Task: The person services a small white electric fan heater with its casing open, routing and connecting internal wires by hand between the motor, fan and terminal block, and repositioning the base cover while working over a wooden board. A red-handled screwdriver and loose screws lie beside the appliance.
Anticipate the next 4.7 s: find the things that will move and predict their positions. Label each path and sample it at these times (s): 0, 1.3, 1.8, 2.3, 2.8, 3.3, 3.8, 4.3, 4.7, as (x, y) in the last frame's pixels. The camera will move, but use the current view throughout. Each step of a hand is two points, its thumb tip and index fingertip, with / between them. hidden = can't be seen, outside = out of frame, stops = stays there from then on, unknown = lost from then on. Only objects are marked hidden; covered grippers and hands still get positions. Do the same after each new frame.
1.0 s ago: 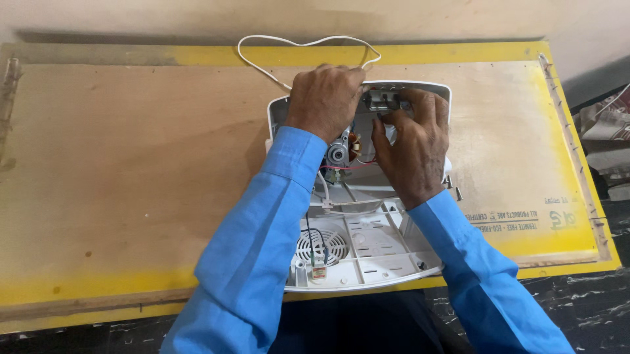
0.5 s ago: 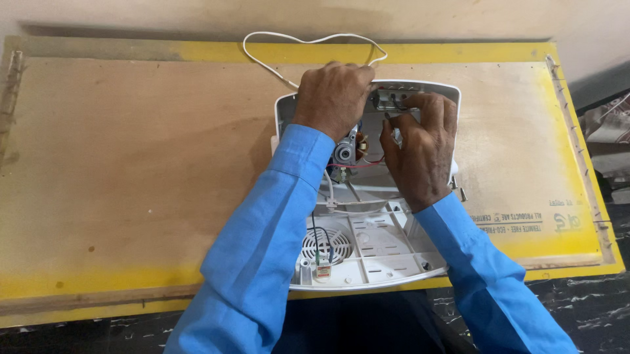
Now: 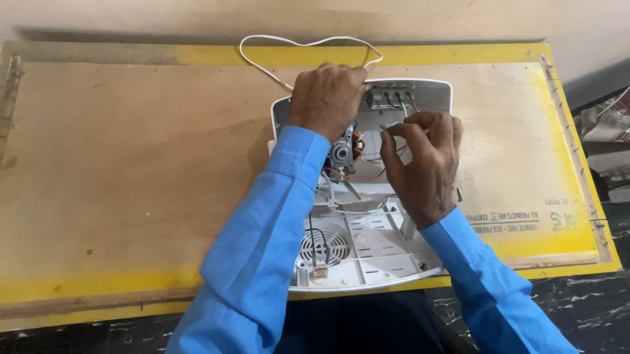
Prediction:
red wire with dark connector: (383, 170) (367, 201) (360, 206) (357, 206) (361, 211) (361, 212) (365, 205) stops
right hand: (385, 139)/(392, 135) (395, 203)/(382, 182) (392, 212)/(385, 193) (387, 223)/(373, 209) (391, 227)/(377, 210) (390, 230)/(384, 222) (396, 223)/(386, 214) (396, 224)/(388, 212) (400, 218)/(385, 215)

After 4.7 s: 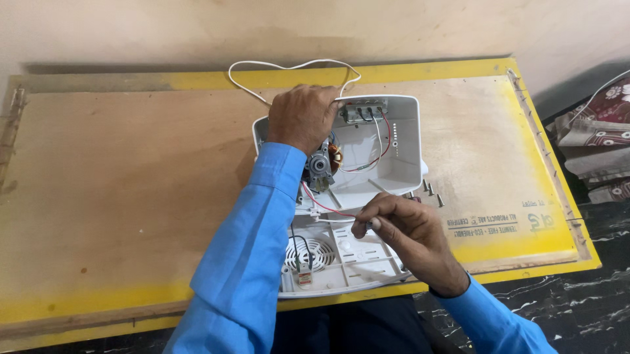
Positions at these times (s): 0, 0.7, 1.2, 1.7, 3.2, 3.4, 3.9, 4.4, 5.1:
red wire with dark connector: (339, 212) (342, 210) (358, 192) (358, 187) (358, 177) (355, 172) stops
right hand: (371, 224)/(359, 222) (374, 221)/(375, 211) (381, 165)/(381, 158) (378, 153)/(373, 148) (371, 148)/(370, 141) (369, 143)/(367, 137) stops

